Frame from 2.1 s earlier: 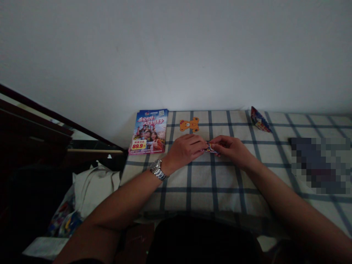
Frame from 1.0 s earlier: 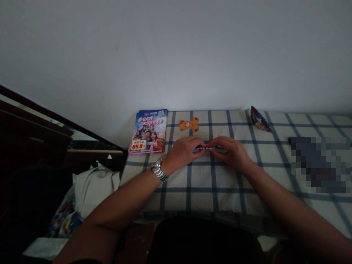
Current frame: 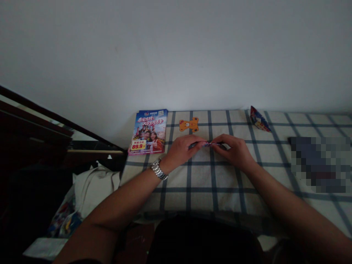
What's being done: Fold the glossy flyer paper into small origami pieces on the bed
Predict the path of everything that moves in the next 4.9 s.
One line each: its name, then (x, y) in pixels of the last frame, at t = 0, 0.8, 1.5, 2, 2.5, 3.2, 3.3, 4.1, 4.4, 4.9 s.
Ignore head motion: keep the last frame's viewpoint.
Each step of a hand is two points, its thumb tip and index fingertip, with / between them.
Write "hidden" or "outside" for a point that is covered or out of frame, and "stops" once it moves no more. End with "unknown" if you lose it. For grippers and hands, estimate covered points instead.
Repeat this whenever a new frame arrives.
left hand: (204, 144)/(207, 143) (203, 147)/(202, 148) (204, 148)/(203, 150) (205, 150)/(205, 150) (205, 148)/(205, 148) (206, 149)/(206, 149) (205, 148)/(205, 148) stops
right hand: (213, 146)/(212, 145) (210, 149)/(209, 149) (209, 151)/(209, 151) (210, 151)/(209, 152) (209, 151)/(208, 151) (210, 149)/(208, 151) stops

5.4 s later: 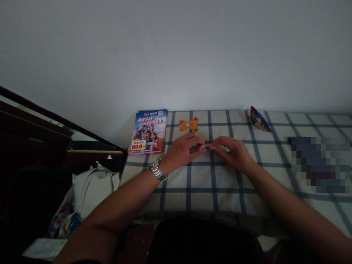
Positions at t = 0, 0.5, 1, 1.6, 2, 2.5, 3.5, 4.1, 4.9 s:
left hand: (203, 147)/(202, 148) (200, 143)/(201, 144) (201, 144)/(201, 145) (199, 141)/(199, 142) (203, 146)/(203, 147) (206, 150)/(205, 150) (206, 147)/(205, 145) (203, 143)/(201, 146) (205, 147)/(204, 149)
right hand: (211, 150)/(210, 150) (212, 146)/(210, 145) (212, 147)/(210, 147) (213, 145)/(210, 145) (212, 147)/(208, 146) (210, 150)/(208, 151) (213, 145)/(213, 147) (214, 143)/(214, 144) (212, 147)/(210, 148)

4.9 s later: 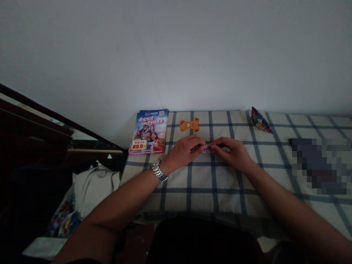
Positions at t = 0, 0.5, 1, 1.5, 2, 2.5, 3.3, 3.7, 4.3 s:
folded glossy flyer paper: (208, 148) (208, 148) (207, 147) (208, 146) (209, 144) (208, 146) (207, 138) (211, 140) (212, 140)
left hand: (206, 148)/(204, 149) (206, 148)/(204, 149) (205, 145)/(206, 146) (205, 148)/(205, 147) (206, 148)/(205, 147) (207, 150)/(206, 148) (202, 142)/(201, 142) (207, 149)/(205, 145) (208, 149)/(211, 143)
right hand: (212, 148)/(211, 148) (211, 148)/(210, 149) (212, 148)/(210, 149) (212, 147)/(210, 146) (213, 147)/(211, 146) (213, 149)/(211, 149) (214, 144)/(215, 136) (210, 149)/(209, 143) (210, 149)/(209, 142)

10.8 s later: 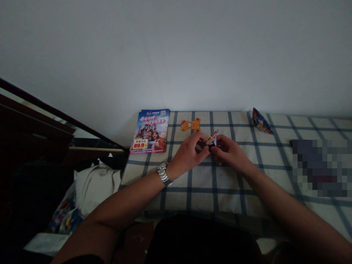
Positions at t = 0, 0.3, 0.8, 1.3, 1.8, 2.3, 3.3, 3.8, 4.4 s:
right hand: (210, 148)/(211, 144) (211, 147)/(211, 143) (212, 145)/(210, 136) (210, 148)/(209, 139) (211, 148)/(210, 139) (211, 147)/(210, 140) (211, 147)/(210, 139) (215, 143)/(215, 135) (213, 145)/(214, 139)

